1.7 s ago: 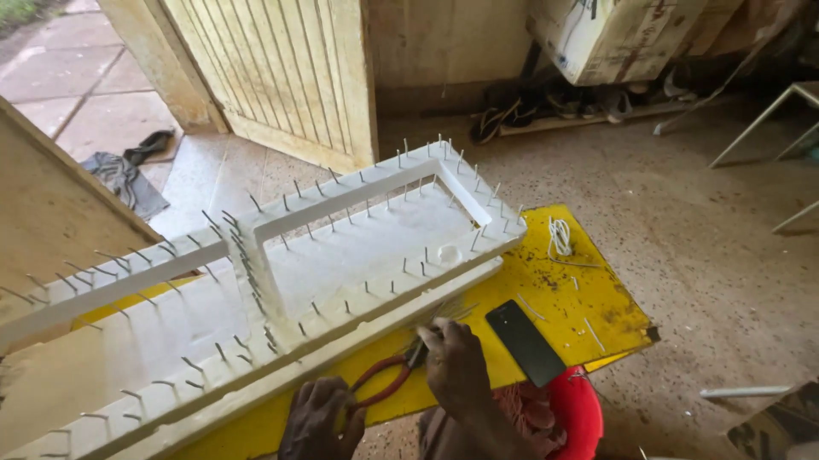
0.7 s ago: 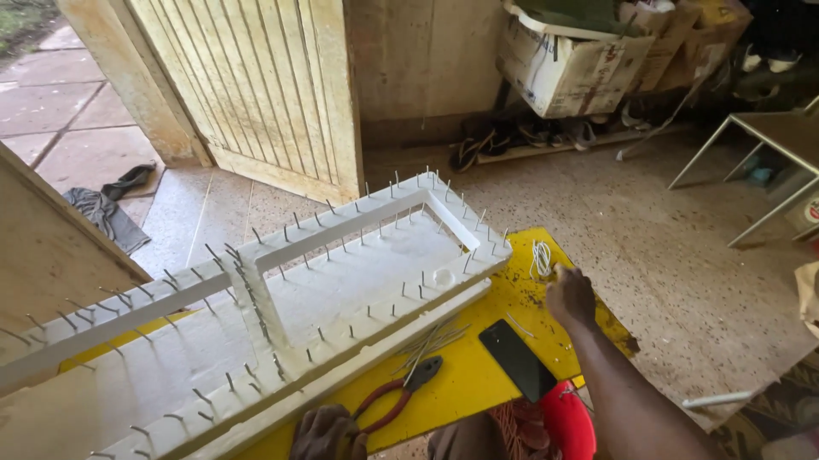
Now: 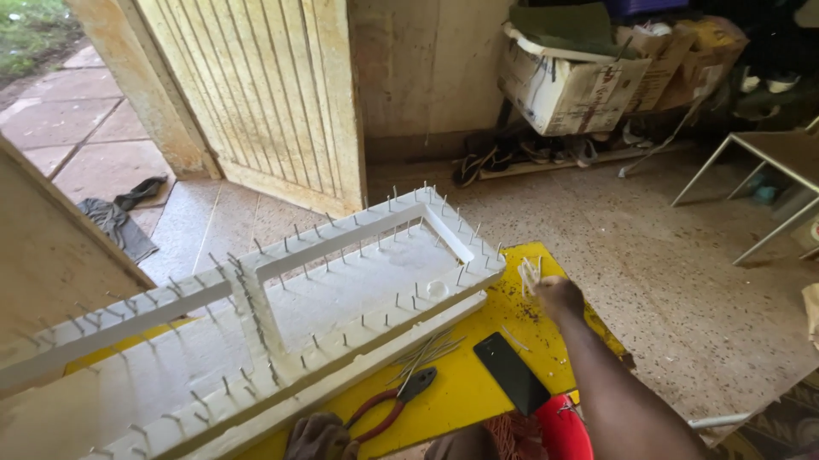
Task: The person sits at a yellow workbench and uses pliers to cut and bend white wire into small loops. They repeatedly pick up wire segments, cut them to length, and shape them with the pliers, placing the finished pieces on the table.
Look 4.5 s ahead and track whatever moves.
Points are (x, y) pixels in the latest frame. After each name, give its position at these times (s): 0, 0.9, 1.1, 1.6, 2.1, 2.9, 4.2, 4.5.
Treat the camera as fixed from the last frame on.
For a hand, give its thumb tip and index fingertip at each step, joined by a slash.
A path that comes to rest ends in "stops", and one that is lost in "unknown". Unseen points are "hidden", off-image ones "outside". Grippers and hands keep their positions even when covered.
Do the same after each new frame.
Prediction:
coil of white wire: (529, 277) outside outside outside outside outside outside outside
left hand: (358, 447)/(346, 443) outside outside outside outside outside outside outside
right hand: (533, 285)/(538, 288) outside outside outside outside outside outside outside

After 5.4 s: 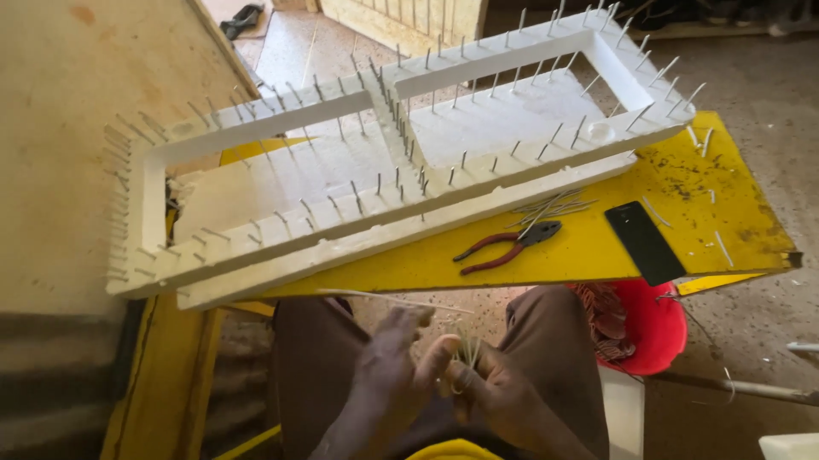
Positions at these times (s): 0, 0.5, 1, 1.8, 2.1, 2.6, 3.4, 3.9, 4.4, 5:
coil of white wire: (466, 355) (461, 388) (418, 367) (404, 368) (403, 364) (400, 365) (396, 365) (391, 364) (382, 370) (387, 363)
left hand: (447, 341)/(440, 325) (466, 404)/(451, 411) (417, 312)/(428, 331) (417, 309)/(422, 329) (398, 297)/(409, 314) (389, 299)/(402, 315) (382, 306)/(396, 320) (377, 305)/(390, 319) (398, 304)/(405, 324) (371, 292)/(382, 306)
right hand: (450, 363)/(449, 381) (461, 328)/(447, 329) (494, 311)/(483, 335) (460, 413)/(461, 391) (473, 379)/(491, 378) (436, 393)/(472, 386) (466, 373)/(470, 369) (458, 375)/(442, 362) (457, 408)/(434, 410) (420, 377)/(458, 377)

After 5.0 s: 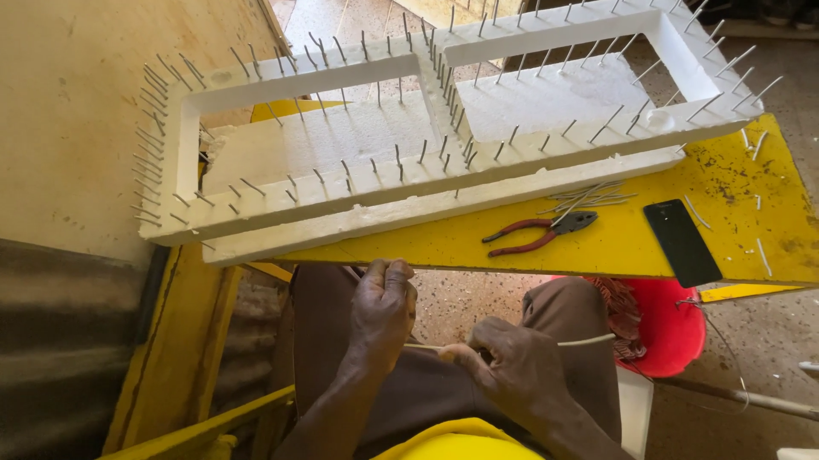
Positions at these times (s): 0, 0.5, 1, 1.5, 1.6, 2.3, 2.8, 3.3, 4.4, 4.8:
coil of white wire: (412, 335) (407, 329) (407, 334) (398, 332) (379, 319) (465, 345) (481, 335) (486, 348) (528, 350) (525, 338)
left hand: (401, 262)/(411, 278) (398, 264)/(411, 279) (391, 266)/(404, 281) (397, 264)/(408, 279) (378, 261)/(390, 274) (452, 344)/(446, 348) (463, 348)/(457, 365) (470, 358)/(459, 377) (521, 371)/(547, 357) (517, 357)/(536, 358)
right hand: (444, 352)/(482, 356) (480, 353)/(472, 341) (476, 348)/(463, 329) (478, 364)/(456, 349) (501, 350)/(479, 325) (517, 340)/(518, 333) (593, 278)/(558, 296) (594, 292)/(562, 307) (555, 268)/(540, 307) (574, 267)/(546, 300)

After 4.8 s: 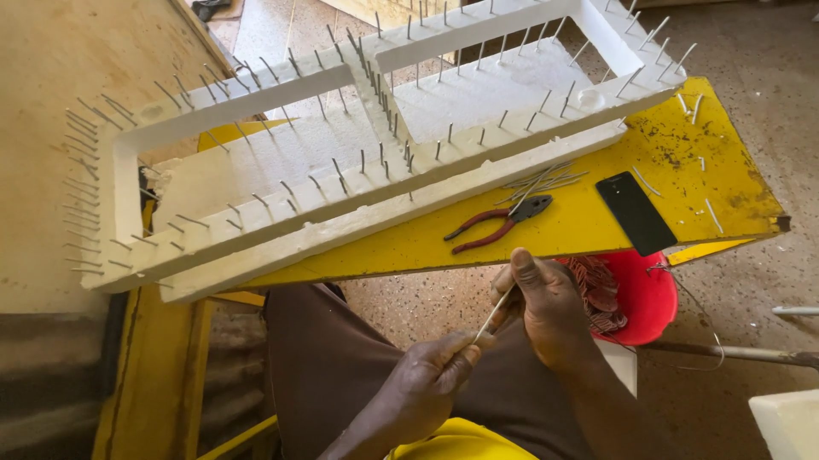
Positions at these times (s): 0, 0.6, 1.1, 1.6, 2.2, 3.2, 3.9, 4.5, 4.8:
red-handled pliers: (505, 220) (505, 220) (505, 220) (505, 220) (521, 224) (533, 302) (482, 317) (467, 326) (463, 329)
coil of white wire: (482, 332) (474, 328) (475, 327) (444, 308) (436, 323) (419, 286) (419, 269) (413, 284) (410, 293)
left hand: (476, 352)/(497, 350) (469, 349)/(489, 359) (471, 349)/(487, 359) (429, 341)/(446, 299) (428, 338)/(425, 325) (413, 299)/(433, 298) (403, 281)/(426, 273) (396, 296)/(419, 277) (396, 307)/(414, 279)
right hand: (519, 255)/(500, 291) (486, 290)/(477, 278) (476, 296)/(485, 291) (491, 238)/(506, 241) (514, 249)/(532, 247) (536, 330)/(520, 315) (487, 362)/(472, 354) (469, 366)/(460, 363) (454, 359)/(446, 335)

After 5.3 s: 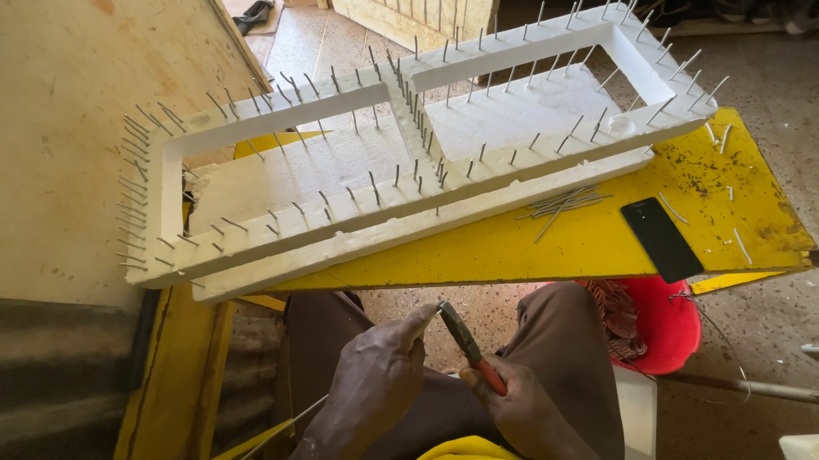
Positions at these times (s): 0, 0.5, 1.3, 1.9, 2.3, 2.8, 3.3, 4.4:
red-handled pliers: (472, 350) (500, 342) (519, 263) (512, 253) stops
coil of white wire: (430, 314) (431, 313) (451, 324) (432, 299) (397, 327) (406, 330) (416, 350) (426, 345)
short straight white wire piece: (552, 220) (552, 220) (552, 220) (553, 219) (580, 222) (500, 277) (438, 312) (449, 316)
left hand: (418, 336)/(431, 297) (420, 322)/(445, 307) (444, 335)/(467, 334) (422, 314)/(437, 322) (411, 289)/(428, 294) (416, 286)/(433, 274) (434, 298)/(455, 292) (448, 308)/(469, 321)
right hand: (460, 371)/(475, 392) (491, 374)/(470, 364) (510, 289)/(522, 249) (541, 215)/(558, 231) (572, 232)/(572, 248) (497, 294)/(495, 286) (435, 336)/(446, 331) (475, 273)/(460, 278)

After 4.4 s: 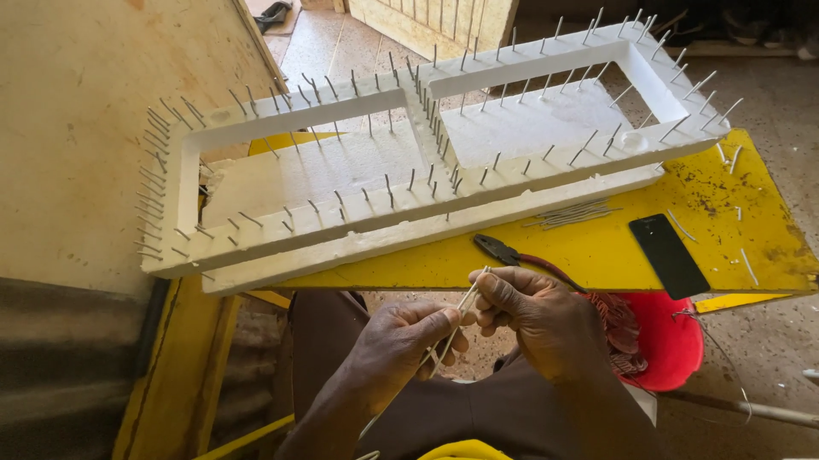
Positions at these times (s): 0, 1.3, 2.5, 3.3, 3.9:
red-handled pliers: (520, 258) (520, 258) (520, 258) (517, 259) (516, 357)
coil of white wire: (433, 348) (435, 326) (463, 344) (509, 329) (511, 306)
short straight white wire piece: (458, 319) (411, 313) (404, 351) (393, 351) (386, 350)
left hand: (457, 312)/(477, 326) (414, 314)/(430, 308) (435, 346)/(443, 354) (425, 347)/(437, 354) (425, 335)/(435, 345)
right hand: (485, 279)/(469, 282) (455, 339)/(450, 347) (483, 346)/(478, 341) (535, 297)/(533, 255) (522, 404)/(508, 366)

